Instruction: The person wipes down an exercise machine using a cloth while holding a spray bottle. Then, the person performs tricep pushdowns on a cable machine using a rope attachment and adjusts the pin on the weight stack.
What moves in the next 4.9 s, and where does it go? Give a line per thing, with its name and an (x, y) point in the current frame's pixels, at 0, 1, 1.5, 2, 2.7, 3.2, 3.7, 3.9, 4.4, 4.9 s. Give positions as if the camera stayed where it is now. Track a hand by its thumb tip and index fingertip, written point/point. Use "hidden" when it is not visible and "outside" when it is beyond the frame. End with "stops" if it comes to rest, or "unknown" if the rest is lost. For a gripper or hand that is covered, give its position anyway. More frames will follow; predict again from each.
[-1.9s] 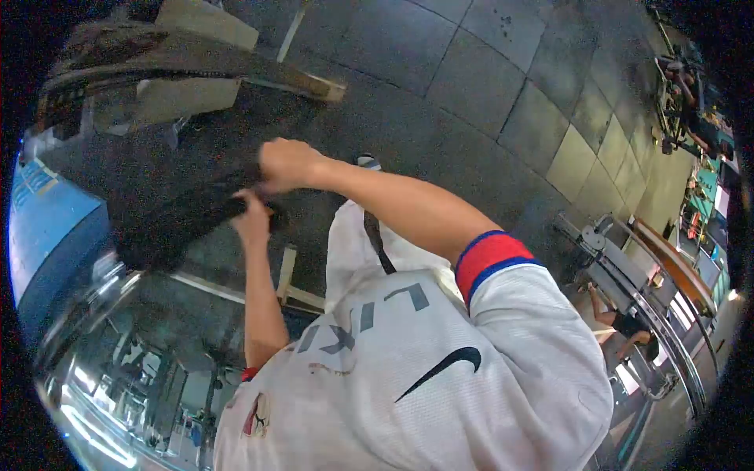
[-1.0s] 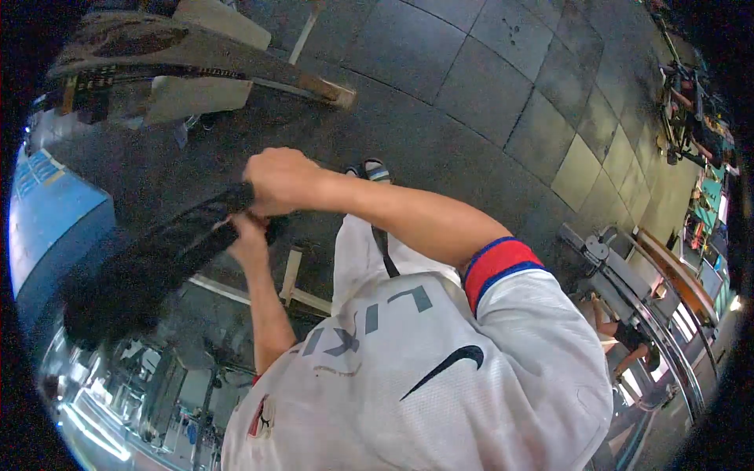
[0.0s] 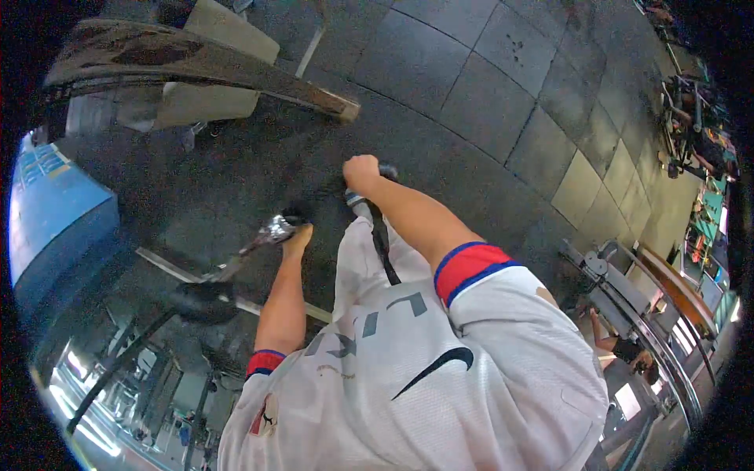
black tricep rope attachment: (309, 205) (240, 211) (305, 203) (195, 245) (274, 202) (255, 203) (133, 303) (132, 351) (315, 206) (261, 204)
left hand: (303, 229)/(298, 226) (281, 203)/(277, 203) (306, 222)/(300, 214) (259, 211)/(248, 206) (291, 210)/(286, 211) (287, 203)/(280, 192) (207, 245)/(197, 241) (182, 263)/(175, 252) (299, 227)/(291, 220) (291, 204)/(281, 197)
right hand: (352, 179)/(353, 175) (304, 197)/(308, 188) (345, 181)/(348, 176) (276, 207)/(283, 192) (322, 183)/(326, 179) (309, 177)/(313, 169) (225, 257)/(233, 224) (206, 323)/(202, 270) (352, 174)/(354, 171) (315, 180)/(320, 172)

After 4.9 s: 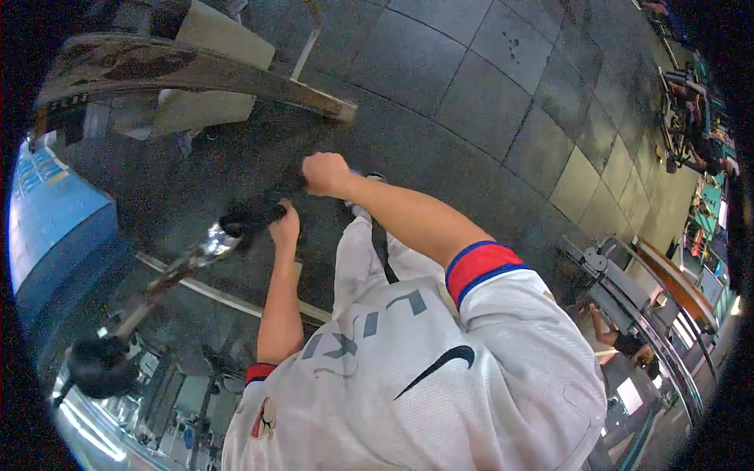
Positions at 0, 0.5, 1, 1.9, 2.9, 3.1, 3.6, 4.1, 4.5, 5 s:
black tricep rope attachment: (259, 210) (147, 290) (216, 227) (228, 226) (303, 211) (332, 207) (228, 223) (133, 314) (214, 225) (281, 213)
left hand: (289, 208)/(279, 202) (235, 227)/(220, 223) (268, 216)/(258, 209) (276, 210)/(268, 204) (303, 224)/(296, 227) (308, 239)/(303, 233) (281, 214)/(270, 203) (199, 249)/(193, 238) (264, 198)/(258, 196) (296, 219)/(289, 223)
right hand: (311, 185)/(316, 177) (247, 234)/(253, 211) (285, 200)/(292, 187) (290, 193)/(297, 182) (342, 182)/(344, 178) (365, 171)/(366, 166) (291, 188)/(296, 179) (217, 247)/(223, 229) (284, 193)/(288, 184) (329, 184)/(332, 180)

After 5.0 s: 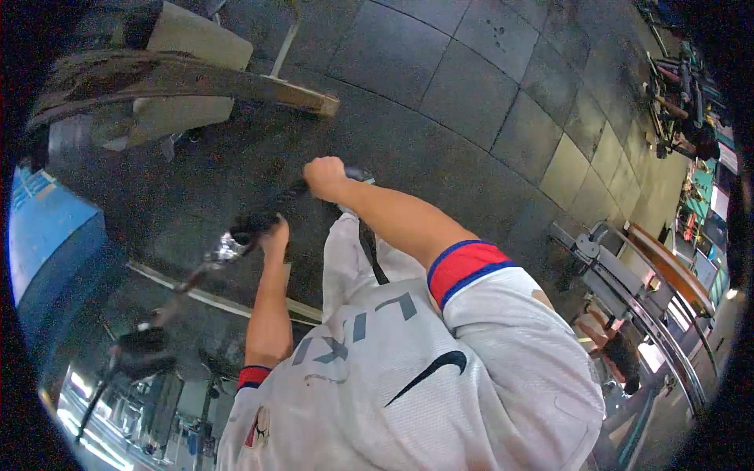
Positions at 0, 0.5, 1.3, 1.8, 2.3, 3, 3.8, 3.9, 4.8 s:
black tricep rope attachment: (266, 215) (161, 269) (244, 214) (253, 213) (142, 285) (245, 210) (197, 227) (174, 246) (309, 201)
left hand: (282, 220)/(275, 224) (232, 218)/(230, 220) (271, 215)/(262, 217) (275, 221)/(269, 221) (225, 226)/(214, 226) (274, 217)/(262, 211) (256, 211)/(243, 205) (235, 211)/(226, 209) (290, 232)/(282, 225)
right hand: (314, 183)/(317, 178) (246, 214)/(252, 200) (296, 186)/(298, 178) (304, 182)/(306, 179) (235, 226)/(243, 205) (297, 186)/(301, 179) (271, 186)/(274, 177) (254, 202)/(259, 187) (351, 169)/(352, 164)

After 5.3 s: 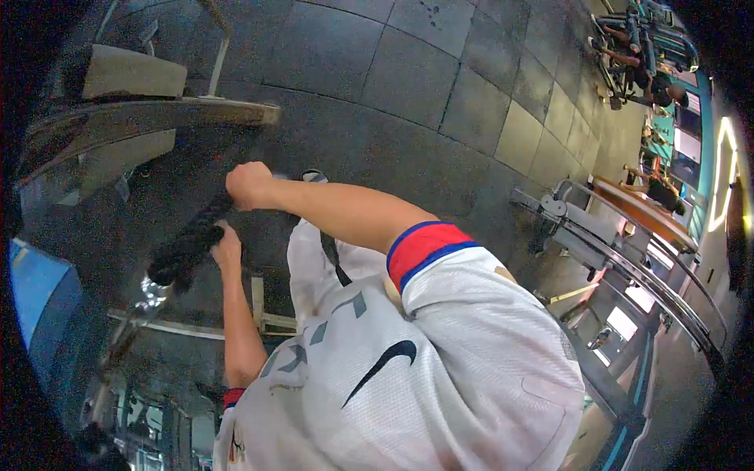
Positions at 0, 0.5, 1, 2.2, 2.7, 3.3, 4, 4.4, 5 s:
black tricep rope attachment: (191, 241) (130, 336) (171, 255) hidden hidden hidden hidden hidden hidden
metal weight stack pin: hidden hidden hidden hidden hidden hidden hidden (129, 121) (161, 116)
left hand: (226, 232)/(219, 221) (183, 268)/(173, 268) (214, 238)/(206, 233) unknown
right hand: (243, 201)/(244, 194) (186, 268)/(189, 245) (226, 217)/(227, 204) unknown

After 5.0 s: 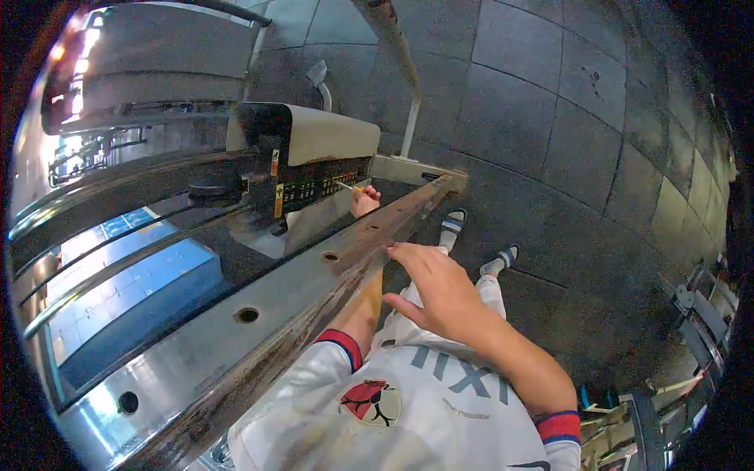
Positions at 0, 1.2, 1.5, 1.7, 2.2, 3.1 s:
metal weight stack pin: (352, 188) (332, 179) (322, 181) (322, 181) hidden hidden
left hand: (351, 186)/(364, 189) (344, 179)/(344, 183) (337, 175)/(331, 179) (394, 230)/(389, 231) (508, 167)/(506, 173) unknown
right hand: (394, 297)/(397, 252) (455, 305)/(467, 275) (511, 306)/(521, 285) (576, 274)/(581, 262) (688, 176)/(683, 169) unknown

